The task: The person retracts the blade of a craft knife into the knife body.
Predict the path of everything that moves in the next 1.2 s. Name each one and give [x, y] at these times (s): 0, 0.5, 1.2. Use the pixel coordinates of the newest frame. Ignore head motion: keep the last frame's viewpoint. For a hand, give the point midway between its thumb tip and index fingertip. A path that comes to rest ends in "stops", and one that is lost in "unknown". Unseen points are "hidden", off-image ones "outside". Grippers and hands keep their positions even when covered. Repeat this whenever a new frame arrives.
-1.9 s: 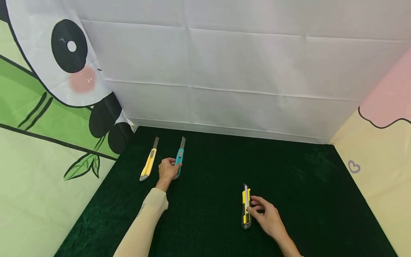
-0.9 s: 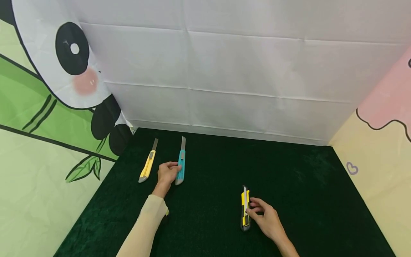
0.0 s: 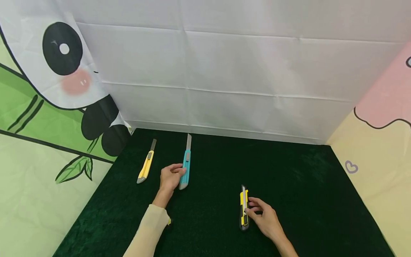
teal craft knife: [186, 166] [192, 167] [198, 173]
left hand: [178, 166] [184, 168] [190, 173]

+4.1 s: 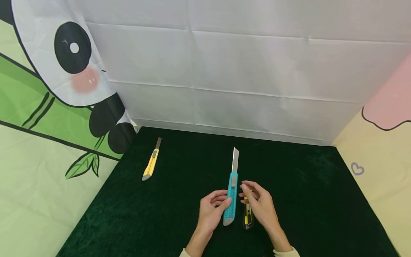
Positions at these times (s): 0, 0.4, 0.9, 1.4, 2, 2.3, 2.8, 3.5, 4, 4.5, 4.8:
teal craft knife: [232, 193] [236, 195] [238, 196] [234, 204] [233, 199] [232, 199] [236, 184] [237, 193] [239, 191] stops
left hand: [223, 193] [227, 195] [229, 195] [226, 202] [225, 198] [224, 197] [228, 184] [228, 192] [230, 190] stops
right hand: [237, 183] [236, 181] [236, 179] [231, 184] [228, 179] [228, 179] [231, 167] [231, 176] [233, 174] stops

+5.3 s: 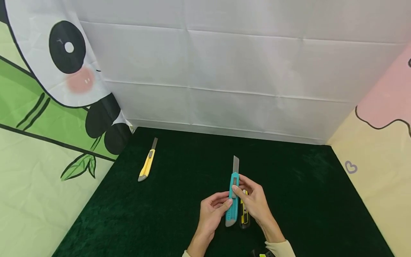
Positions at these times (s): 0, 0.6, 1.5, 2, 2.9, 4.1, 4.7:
teal craft knife: [233, 196] [229, 189] [230, 189] [232, 185] [235, 188] [229, 186] [229, 185]
left hand: [224, 194] [220, 186] [221, 187] [224, 183] [226, 186] [219, 184] [220, 182]

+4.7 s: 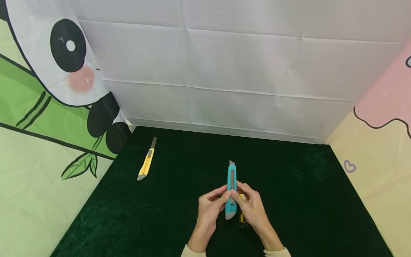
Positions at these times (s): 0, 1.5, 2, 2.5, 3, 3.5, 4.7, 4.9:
teal craft knife: [231, 191] [231, 197] [227, 196] [227, 194] [229, 195] [228, 198] [218, 209] [218, 210]
left hand: [221, 187] [220, 193] [216, 192] [216, 190] [221, 190] [220, 193] [210, 205] [210, 205]
right hand: [225, 184] [224, 194] [219, 193] [222, 189] [226, 190] [225, 193] [215, 205] [214, 206]

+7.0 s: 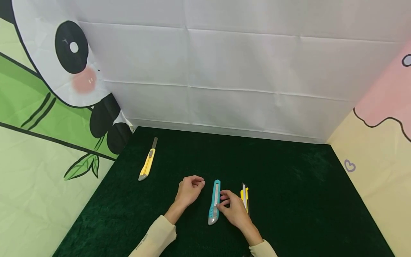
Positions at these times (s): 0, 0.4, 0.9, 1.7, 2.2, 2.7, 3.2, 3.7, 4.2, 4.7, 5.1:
left hand: [198, 180] [195, 175] [192, 173] [183, 164] [173, 161] [163, 160] [153, 157] [145, 158] [141, 162] [142, 163] [144, 164]

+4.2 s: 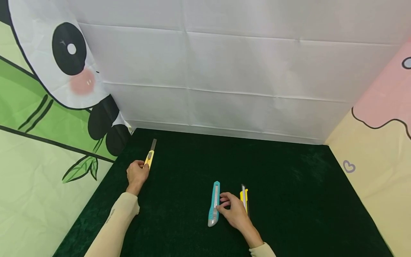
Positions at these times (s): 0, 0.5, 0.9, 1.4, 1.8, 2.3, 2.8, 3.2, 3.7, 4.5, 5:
yellow craft knife with grey end: [148, 163] [148, 163] [149, 163] [151, 163] [151, 164] [152, 163] [154, 163] [156, 163] [161, 164] [174, 166] [181, 169]
left hand: [140, 163] [141, 165] [143, 165] [143, 166] [143, 166] [144, 165] [146, 165] [150, 164] [153, 164] [164, 167] [170, 170]
right hand: [213, 201] [213, 201] [213, 201] [214, 201] [213, 201] [214, 200] [214, 199] [212, 197] [213, 194] [217, 189] [220, 188]

